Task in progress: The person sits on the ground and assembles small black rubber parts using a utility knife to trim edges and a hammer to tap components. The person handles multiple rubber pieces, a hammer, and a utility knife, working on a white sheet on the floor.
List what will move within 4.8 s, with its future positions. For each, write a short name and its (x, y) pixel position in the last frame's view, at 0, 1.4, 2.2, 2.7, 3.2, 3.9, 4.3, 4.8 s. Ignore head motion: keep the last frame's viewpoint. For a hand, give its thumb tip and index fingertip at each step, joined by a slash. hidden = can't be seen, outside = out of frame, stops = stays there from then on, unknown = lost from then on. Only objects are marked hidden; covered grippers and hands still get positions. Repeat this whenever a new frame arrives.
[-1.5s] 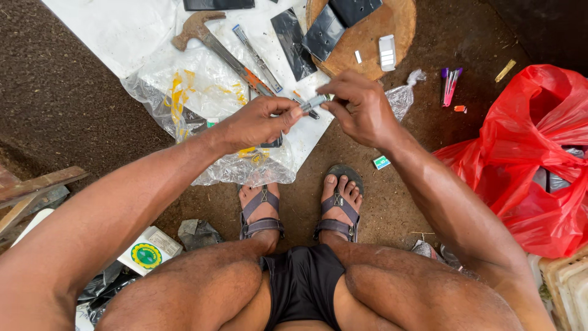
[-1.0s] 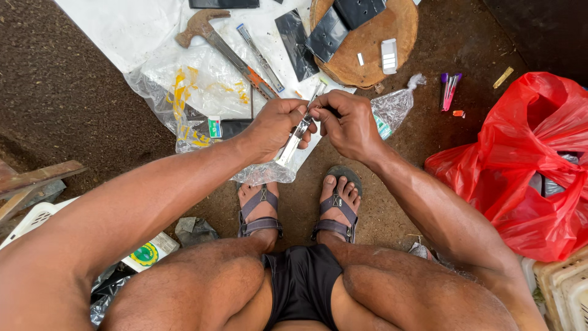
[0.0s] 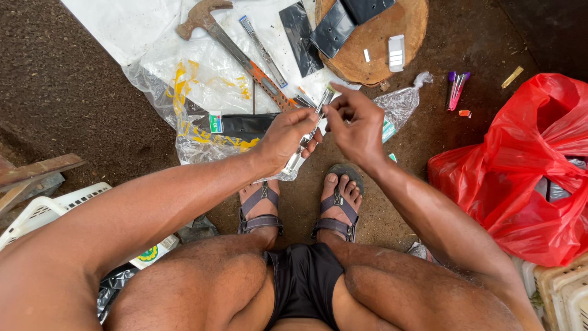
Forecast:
metal stapler with green tips: (310, 131) (288, 39) stops
metal stapler with orange tips: (305, 98) (306, 104) (327, 112) (333, 112) (321, 132) (338, 128) (317, 143) (306, 129)
left hand: (316, 117)/(327, 121) (288, 100)/(284, 92) (321, 121)/(318, 110) (316, 116)/(319, 114) (330, 124)/(321, 135) (336, 127)/(326, 146) (320, 143)/(342, 138) (320, 122)/(319, 133)
right hand: (329, 105)/(331, 93) (316, 116)/(323, 108) (323, 123)/(329, 110) (346, 112)/(346, 108) (359, 119)/(351, 100) (340, 133)/(333, 121) (351, 123)/(346, 115) (353, 106)/(350, 93)

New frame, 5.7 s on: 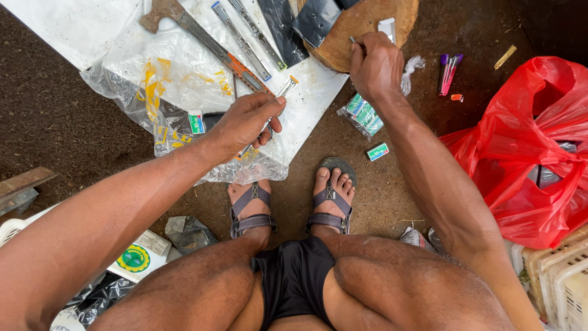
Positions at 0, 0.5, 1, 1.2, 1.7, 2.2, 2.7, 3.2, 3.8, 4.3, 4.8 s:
metal stapler with orange tips: (268, 117) (268, 117) (277, 118) (280, 117) (284, 114) (276, 119) (272, 124) (274, 123) (286, 115) (298, 105) (280, 121)
small strip of staples: (353, 40) (358, 38) (358, 44) (359, 46) (356, 47) (323, 87) hidden hidden hidden hidden hidden
left hand: (282, 100)/(277, 118) (282, 101)/(278, 119) (286, 103)/(284, 116) (287, 106)/(283, 115) (293, 110)/(290, 117) (291, 117)/(294, 112) (297, 117)/(298, 122) (295, 115)/(298, 120) (288, 118)/(271, 130) (288, 113)/(282, 119) (279, 108)/(278, 102)
right hand: (361, 44)/(360, 46) (369, 44)/(365, 40) (369, 51)/(357, 38) (372, 42)/(364, 37) (377, 44)/(370, 39) (324, 86)/(327, 81) (308, 118)/(309, 105) (307, 119)/(306, 108) (307, 127)/(299, 103) (304, 114)/(298, 96) (286, 151)/(298, 91)

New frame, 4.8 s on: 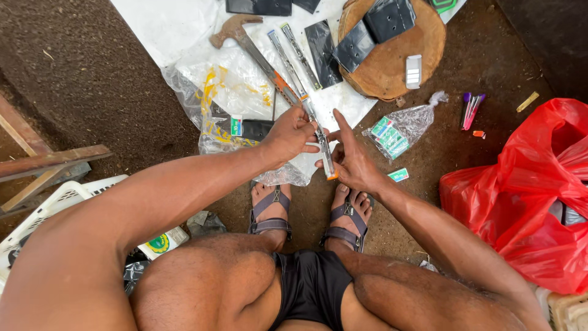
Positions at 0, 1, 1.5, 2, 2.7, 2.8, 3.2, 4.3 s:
metal stapler with orange tips: (319, 137) (408, 92) (406, 93) (424, 100) (515, 12) (531, 8) outside (542, 5)
stack of black perforated plastic bags: (372, 33) (388, 27) (392, 52) (383, 107) outside outside outside outside
left hand: (319, 126)/(318, 122) (354, 57)/(342, 42) (367, 90)/(362, 83) (371, 86)/(390, 72) outside outside outside outside
right hand: (321, 163)/(338, 113) (388, 92)/(390, 88) (380, 96)/(383, 94) (392, 109)/(392, 100) (456, 24)/(457, 9) (468, 15)/(469, 8) (446, 17)/(468, 5) (460, 22)/(477, 8)

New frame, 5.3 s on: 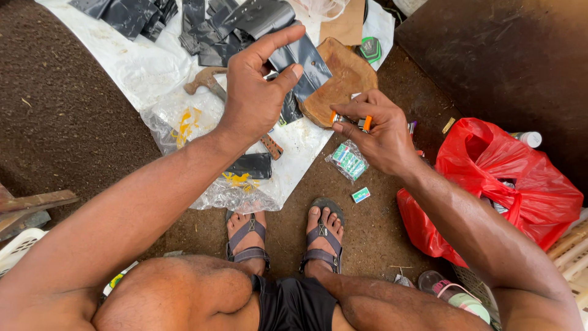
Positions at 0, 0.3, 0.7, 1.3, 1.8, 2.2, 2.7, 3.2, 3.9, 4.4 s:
metal stapler with orange tips: (351, 121) (351, 115) (349, 112) (344, 108) (345, 108) (341, 113) (341, 122) (342, 121) stops
stack of black perforated plastic bags: (283, 45) (279, 45) (287, 56) (298, 49) (298, 52) (299, 50) (308, 56) (312, 63) (315, 65) (317, 69)
left hand: (300, 69)/(303, 28) (295, 74)/(298, 37) (305, 83)/(308, 45) (317, 97)/(318, 41) (317, 103)/(320, 43) (319, 103)/(323, 41) (323, 111)/(330, 47) (322, 114)/(330, 53) (322, 115)/(333, 56) (324, 118)/(334, 60)
right hand: (336, 130)/(336, 109) (339, 118)/(344, 112) (338, 114)/(347, 109) (333, 105)/(346, 100) (331, 106)/(344, 98) (350, 112)/(342, 87) (349, 126)/(337, 97) (355, 117)/(336, 106) (351, 115)/(335, 103) (342, 116)/(337, 109)

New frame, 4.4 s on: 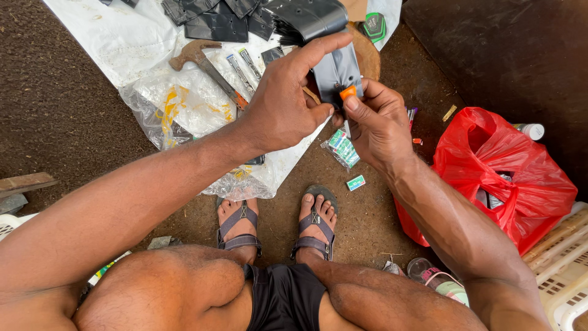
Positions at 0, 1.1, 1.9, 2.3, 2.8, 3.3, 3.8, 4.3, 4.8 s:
metal stapler with orange tips: (346, 103) (360, 103) (359, 103) (345, 113) (340, 111) (338, 111) (400, 91) (383, 95) (392, 89)
stack of black perforated plastic bags: (325, 48) (323, 50) (320, 46) (326, 45) (325, 47) (324, 53) (330, 57) (318, 80) (319, 75)
left hand: (329, 103)/(345, 38) (329, 109)/(345, 37) (332, 89)/(340, 35) (322, 69)/(339, 35) (323, 70)/(344, 37) (324, 75)/(344, 44) (324, 80)/(333, 61) (305, 70)/(326, 61) (307, 88)/(329, 60)
right hand: (349, 101)/(343, 94) (369, 93)/(352, 85) (370, 95)/(351, 85) (352, 106)/(334, 99) (347, 106)/(333, 96) (342, 109)/(333, 97) (363, 94)/(364, 65) (344, 97)/(350, 101) (358, 85)/(359, 91)

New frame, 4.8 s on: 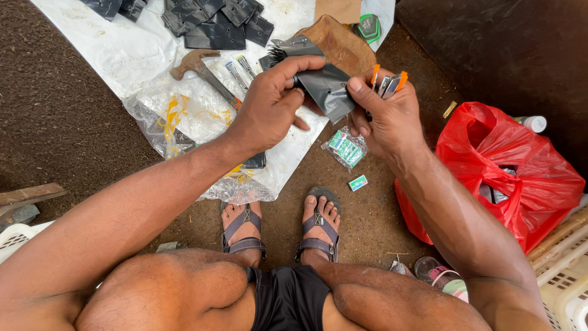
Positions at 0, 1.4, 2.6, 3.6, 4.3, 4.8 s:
metal stapler with orange tips: (387, 86) (335, 112) (345, 107) (340, 108) (328, 110) (381, 93)
stack of black perforated plastic bags: (313, 76) (303, 53) (304, 55) (307, 51) (312, 54) (316, 65)
left hand: (302, 90)/(322, 61) (316, 80)/(317, 39) (316, 82)/(315, 42) (311, 67)/(315, 35) (313, 71)/(319, 40) (303, 79)/(315, 40)
right hand: (353, 84)/(354, 90) (344, 99)/(321, 92) (355, 89)/(335, 89) (353, 95)/(330, 92) (334, 99)/(323, 98) (344, 86)/(337, 82)

